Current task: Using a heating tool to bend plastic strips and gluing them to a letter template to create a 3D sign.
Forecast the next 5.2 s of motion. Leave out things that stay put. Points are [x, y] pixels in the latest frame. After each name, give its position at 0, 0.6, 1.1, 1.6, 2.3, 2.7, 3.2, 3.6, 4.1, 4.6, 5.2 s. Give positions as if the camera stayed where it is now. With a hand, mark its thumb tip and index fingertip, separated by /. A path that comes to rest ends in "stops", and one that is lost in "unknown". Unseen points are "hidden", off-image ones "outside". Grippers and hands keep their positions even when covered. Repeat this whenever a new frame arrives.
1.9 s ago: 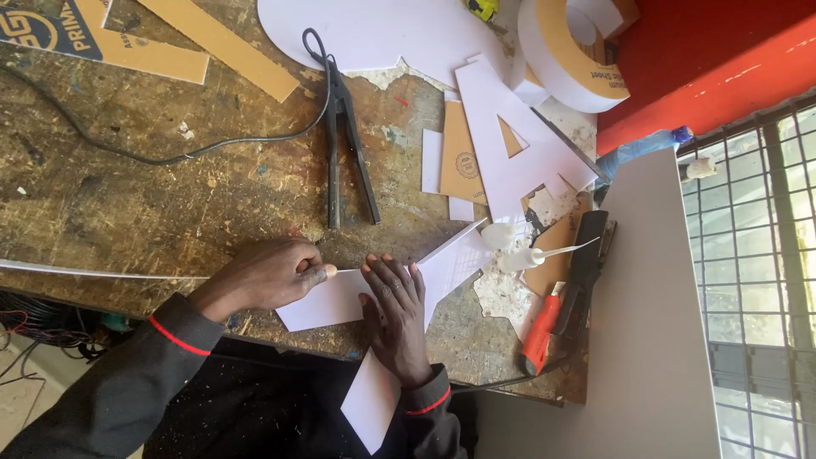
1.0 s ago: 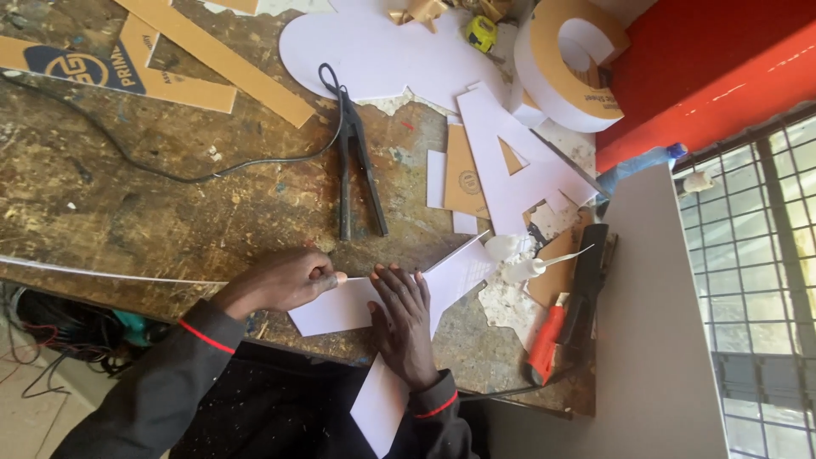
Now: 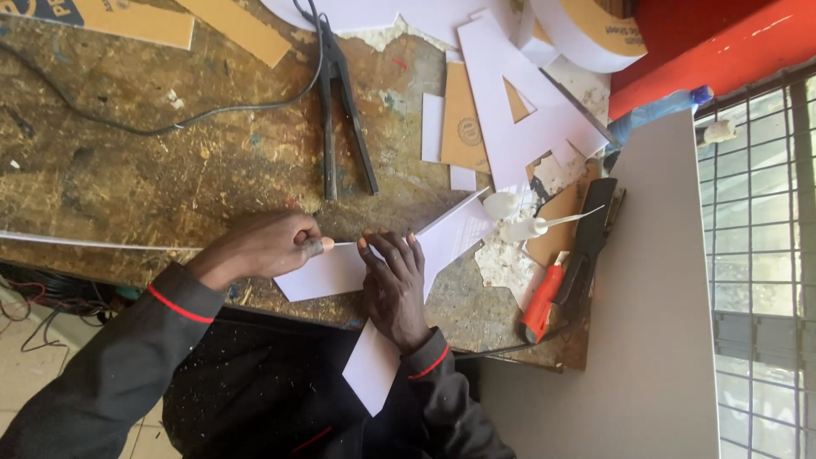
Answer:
long white plastic strip: [249, 247] [262, 246] [273, 247] [281, 245] [259, 246] [257, 242] [266, 252] [281, 250] [286, 256] [271, 251] [276, 237]
left hand: [324, 247]/[314, 252] [318, 240]/[308, 254] [356, 238]/[328, 255] [372, 231]/[333, 255] [255, 254]/[250, 255] [252, 247]/[260, 242] [247, 257]/[271, 227] [260, 251]/[264, 242] [270, 260]/[263, 256] [254, 254]/[255, 250] [254, 244]/[257, 249]
right hand: [371, 272]/[359, 242] [389, 308]/[385, 290] [381, 302]/[379, 288] [381, 301]/[379, 286] [382, 298]/[377, 284] [372, 289]/[373, 276] [377, 280]/[375, 270] [376, 276]/[378, 273] [380, 277]/[381, 273] [389, 281]/[385, 274] [495, 208]/[532, 192]

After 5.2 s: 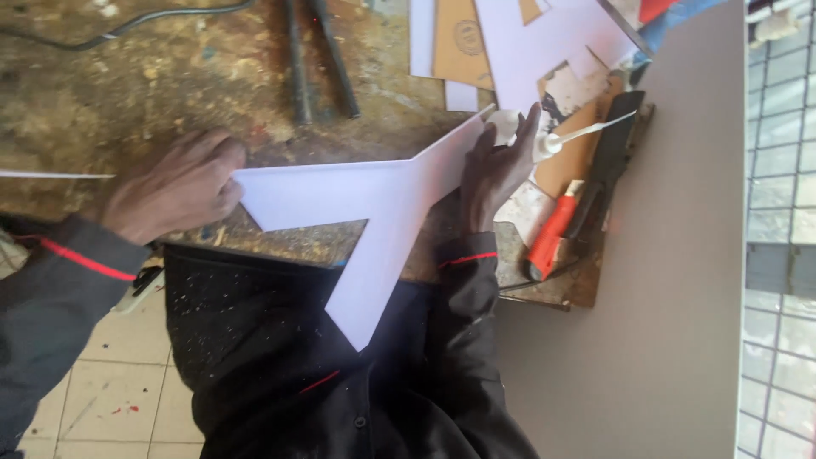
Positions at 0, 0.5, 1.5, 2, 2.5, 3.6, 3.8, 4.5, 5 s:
small white glue bottle with short nozzle: [505, 125] [383, 223] [292, 216] [292, 215] [301, 214] [318, 214] [323, 215] [364, 219] [446, 218]
long white plastic strip: [249, 170] [233, 169] [228, 169] [230, 166] [231, 166] [234, 164] [236, 165] [231, 165] [225, 167]
left hand: [224, 177]/[229, 183] [246, 175]/[232, 181] [251, 166]/[206, 182] [249, 164]/[239, 179] [249, 162]/[244, 174] [241, 169]/[236, 167] [241, 168]/[234, 169] [242, 170]/[226, 177] [233, 177]/[236, 136]
right hand: [496, 129]/[540, 106] [367, 227]/[382, 187] [290, 218]/[289, 208] [311, 227]/[287, 208] [299, 217]/[296, 208] [311, 217]/[314, 208] [312, 217]/[318, 209] [346, 224]/[365, 213] [424, 222]/[455, 207]

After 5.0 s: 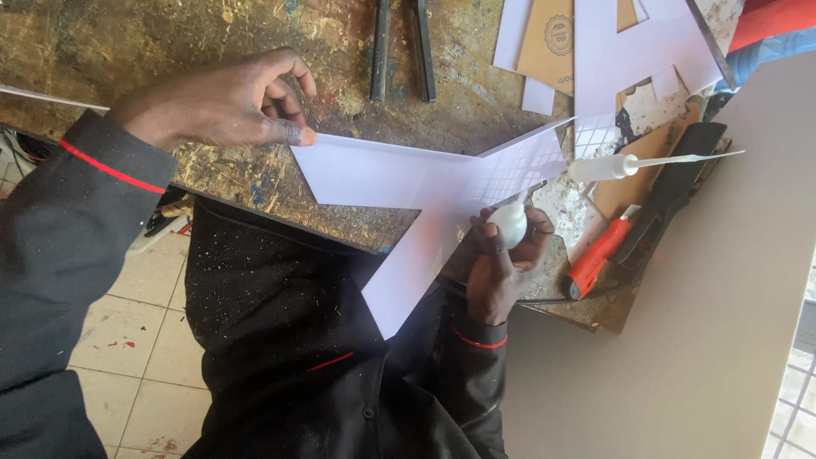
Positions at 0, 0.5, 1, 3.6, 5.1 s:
small white glue bottle with short nozzle: [509, 223] [573, 217] stops
long white plastic strip: [300, 133] [304, 133] [306, 137] [315, 152] [290, 134]
left hand: [308, 146]/[314, 101] [309, 143]/[316, 98] [312, 147]/[315, 110] [271, 142]/[265, 139] [254, 118]/[263, 116]
right hand: [491, 225]/[525, 214] [565, 215]/[587, 212] [468, 202]/[501, 188] [502, 232]/[513, 218] [396, 105]/[384, 114]

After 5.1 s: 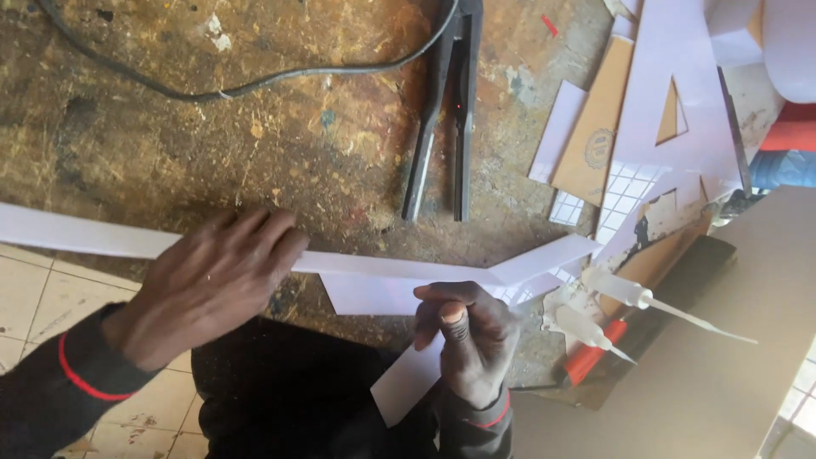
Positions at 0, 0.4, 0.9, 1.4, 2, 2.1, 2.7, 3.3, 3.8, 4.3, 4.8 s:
long white plastic strip: [312, 261] [302, 252] [302, 242] [303, 233] [305, 225] [300, 231] [305, 230] [300, 206] [305, 210] [307, 226] [299, 231]
left hand: [275, 246]/[285, 243] [273, 244]/[280, 239] [275, 247]/[292, 220] [273, 240]/[284, 223] [257, 234]/[286, 221] [260, 238]/[288, 222] [254, 240]/[285, 220] [245, 216]/[271, 194] [255, 225]/[271, 208] [265, 236]/[276, 223] [267, 234]/[288, 218]
right hand: [438, 307]/[420, 292] [424, 360]/[416, 333] [479, 342]/[487, 322] [487, 343]/[478, 329] outside/[289, 390] [318, 411]/[335, 349] [354, 371]/[381, 313] [398, 454]/[405, 380] [395, 437]/[429, 373] [361, 368]/[398, 313] [300, 354]/[319, 300]

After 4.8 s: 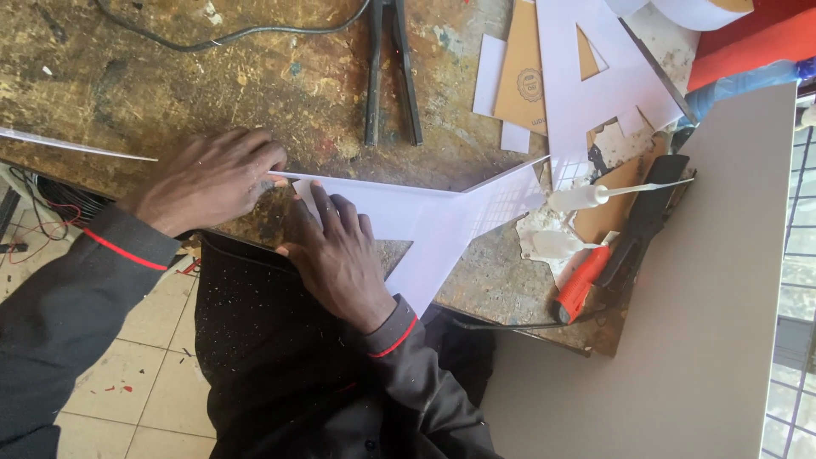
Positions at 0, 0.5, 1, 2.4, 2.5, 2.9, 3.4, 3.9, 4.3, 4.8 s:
black corded heating tongs: [390, 54] [390, 54] [390, 54] [390, 54] [390, 54] [390, 54] [379, 50] [432, 16] outside [483, 61]
long white plastic strip: [283, 173] [285, 175] [286, 175] [295, 174] [294, 174] [291, 171] [289, 178] [288, 182] [309, 182] [306, 178]
left hand: [256, 175]/[273, 161] [258, 179]/[273, 164] [256, 181]/[272, 166] [255, 182]/[267, 164] [256, 180]/[268, 166] [260, 179]/[277, 157] [276, 187]/[283, 157] [273, 186]/[294, 168] [289, 192]/[315, 164] [290, 182]/[310, 159]
right hand: [281, 250]/[294, 199] [330, 246]/[329, 224] [292, 295]/[278, 276] [467, 244]/[459, 233] [464, 247]/[455, 236] [389, 272]/[383, 253] [359, 42]/outside outside outside [460, 7]/[468, 18]

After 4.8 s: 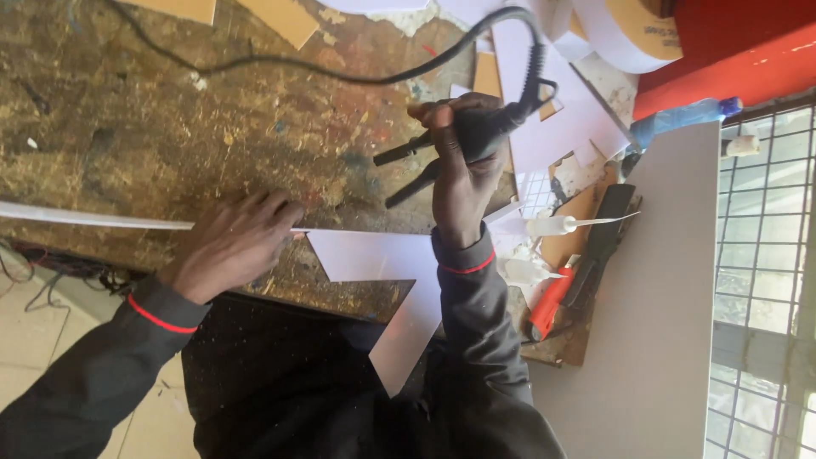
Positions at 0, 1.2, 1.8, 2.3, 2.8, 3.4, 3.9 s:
black corded heating tongs: [453, 143] [332, 201] [322, 185] [311, 179] [309, 203] [344, 205] [345, 220]
long white plastic strip: [293, 229] [287, 229] [285, 231] [281, 225] [272, 225] [296, 237] [291, 234]
left hand: [278, 235]/[296, 211] [288, 232]/[300, 210] [286, 228]/[296, 208] [289, 224]/[307, 185] [282, 222]/[304, 185] [307, 237]/[317, 221] [295, 241]/[320, 200]
right hand: [432, 107]/[439, 112] [319, 250]/[340, 209] [307, 237]/[340, 191] [307, 218]/[322, 194] [307, 235]/[322, 208] [342, 240]/[357, 215] [326, 270]/[354, 216]

